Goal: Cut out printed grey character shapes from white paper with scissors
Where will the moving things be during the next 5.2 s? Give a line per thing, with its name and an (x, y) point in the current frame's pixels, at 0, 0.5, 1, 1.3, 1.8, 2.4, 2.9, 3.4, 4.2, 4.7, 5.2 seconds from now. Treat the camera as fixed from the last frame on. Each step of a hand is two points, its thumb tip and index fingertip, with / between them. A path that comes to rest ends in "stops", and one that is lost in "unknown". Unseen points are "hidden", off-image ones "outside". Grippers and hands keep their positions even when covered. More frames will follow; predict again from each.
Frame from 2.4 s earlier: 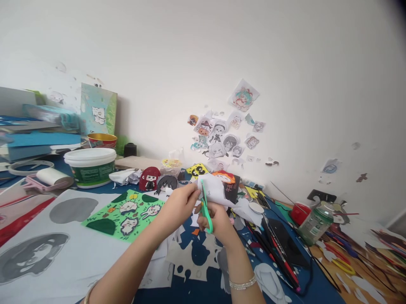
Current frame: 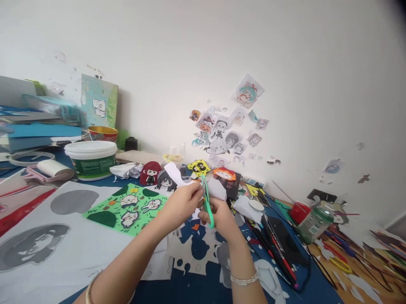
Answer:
white paper sheet with grey character prints: (204, 185) (204, 185) (205, 188) (205, 189) (204, 186) (203, 184) (208, 191) (201, 214) (202, 236) stops
right hand: (197, 214)/(199, 209) (197, 214)/(200, 210) (198, 218)/(201, 212) (198, 219)/(200, 213) (196, 212)/(200, 209) (198, 214)/(200, 208) (209, 214)/(201, 213) (213, 217)/(198, 216) (206, 214)/(199, 211) (201, 214)/(200, 211) (197, 217)/(197, 211)

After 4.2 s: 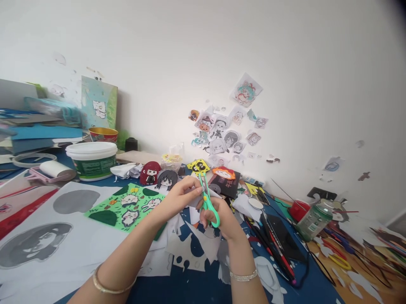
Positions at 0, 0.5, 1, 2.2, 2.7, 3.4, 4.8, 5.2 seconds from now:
green scissors: (209, 202) (207, 202) (205, 202) (215, 190) (238, 189) (235, 189) (222, 192) (208, 193)
white paper sheet with grey character prints: (200, 232) (200, 232) (200, 232) (200, 232) (200, 232) (200, 232) (190, 185) (186, 182)
small grey paper cutout: (199, 200) (195, 200) (194, 199) (213, 244) (231, 256) (230, 254) hidden hidden
left hand: (204, 187)/(200, 198) (203, 186)/(198, 196) (199, 186)/(195, 197) (213, 243)/(211, 249) (228, 256)/(224, 263) (224, 255)/(219, 256) (181, 169)/(181, 173) (176, 170)/(179, 168)
right hand: (203, 212)/(197, 210) (199, 212)/(199, 210) (194, 215)/(195, 210) (208, 193)/(205, 195) (232, 189)/(225, 190) (229, 190)/(224, 191) (210, 194)/(212, 188) (196, 196)/(198, 190)

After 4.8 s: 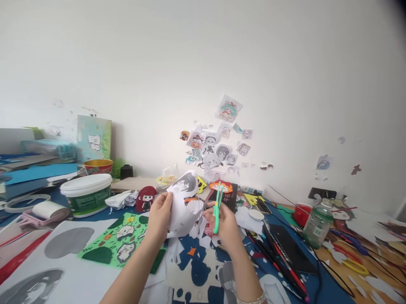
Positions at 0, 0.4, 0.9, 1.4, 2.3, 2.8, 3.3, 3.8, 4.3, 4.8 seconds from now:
green scissors: (217, 209) (203, 212) (214, 206) (194, 228) (197, 221) (197, 220) (199, 219) (199, 220) stops
white paper sheet with grey character prints: (183, 207) (180, 205) (186, 198) (184, 199) (186, 202) (188, 201) (188, 202) (188, 203) (189, 200) (199, 201)
left hand: (174, 192)/(176, 196) (170, 194)/(173, 191) (191, 210)/(185, 209) (184, 196)/(179, 210) (192, 200)/(185, 218) (194, 202)/(186, 219) (196, 203)/(187, 223) (195, 203)/(191, 212) (195, 204)/(190, 218) (192, 202)/(187, 215)
right hand: (205, 213)/(208, 206) (192, 218)/(194, 210) (204, 209)/(208, 200) (185, 231)/(187, 233) (185, 225)/(186, 227) (184, 226)/(187, 227) (187, 225)/(190, 228) (186, 227)/(188, 224) (186, 227)/(190, 226) (185, 233)/(189, 230)

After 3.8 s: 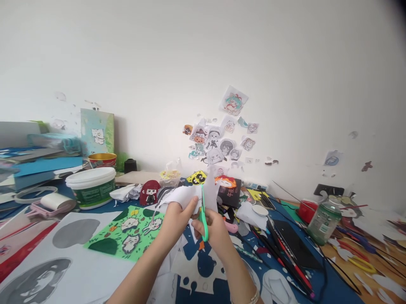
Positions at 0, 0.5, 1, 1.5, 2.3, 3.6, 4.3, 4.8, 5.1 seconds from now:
white paper sheet with grey character prints: (192, 197) (194, 194) (204, 195) (205, 198) (208, 200) (211, 199) stops
right hand: (189, 221)/(192, 219) (189, 221)/(194, 220) (189, 227)/(193, 224) (191, 231)/(195, 225) (192, 233)/(195, 227) (192, 232)/(195, 226) (192, 231)/(195, 225) (193, 230)/(194, 224) (194, 225)/(195, 220)

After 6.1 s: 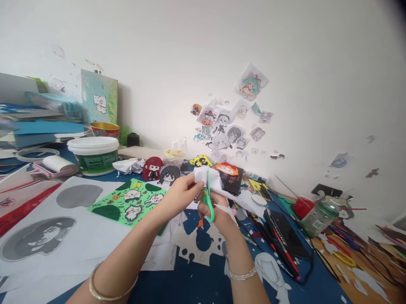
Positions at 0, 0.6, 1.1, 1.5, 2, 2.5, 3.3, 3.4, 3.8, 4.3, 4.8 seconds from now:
green scissors: (208, 198) (208, 198) (206, 201) (209, 198) (208, 196) (210, 199) (208, 197) (208, 198) (207, 199) (207, 199) (219, 190)
white paper sheet with grey character prints: (216, 185) (217, 186) (212, 180) (219, 184) (221, 184) (217, 182) (229, 188) (228, 188) (223, 188) (224, 194) (198, 223)
left hand: (205, 183)/(201, 192) (202, 177)/(196, 187) (198, 178)/(189, 186) (204, 179)/(196, 188) (202, 181)/(196, 191) (205, 184)/(198, 196) (203, 182)/(197, 192) (202, 184)/(195, 193) (201, 186)/(194, 194) (200, 188)/(192, 195) (204, 191)/(200, 200)
right hand: (196, 206)/(196, 200) (198, 208)/(200, 206) (195, 212)/(194, 206) (197, 206)/(201, 208) (193, 206)/(197, 204) (198, 210)/(198, 205) (196, 207)/(202, 207) (196, 209)/(201, 207) (195, 210)/(199, 208) (197, 210)/(202, 210) (207, 192)/(211, 186)

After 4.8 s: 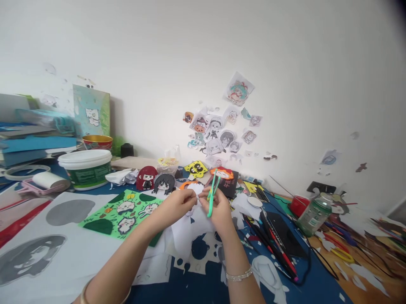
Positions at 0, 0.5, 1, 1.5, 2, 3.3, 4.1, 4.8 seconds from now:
green scissors: (211, 196) (207, 200) (202, 204) (201, 204) (201, 204) (200, 204) (200, 204) (198, 207)
left hand: (196, 198)/(193, 208) (196, 191)/(192, 201) (198, 191)/(193, 202) (197, 193)/(193, 204) (197, 193)/(192, 203) (195, 191)/(192, 198) (195, 183)/(197, 182) (195, 191)/(199, 190)
right hand: (199, 199)/(204, 192) (193, 207)/(198, 200) (188, 216)/(193, 210) (189, 217)/(194, 211) (188, 216)/(194, 212) (186, 215)/(196, 212) (187, 215)/(194, 214) (185, 219)/(187, 216)

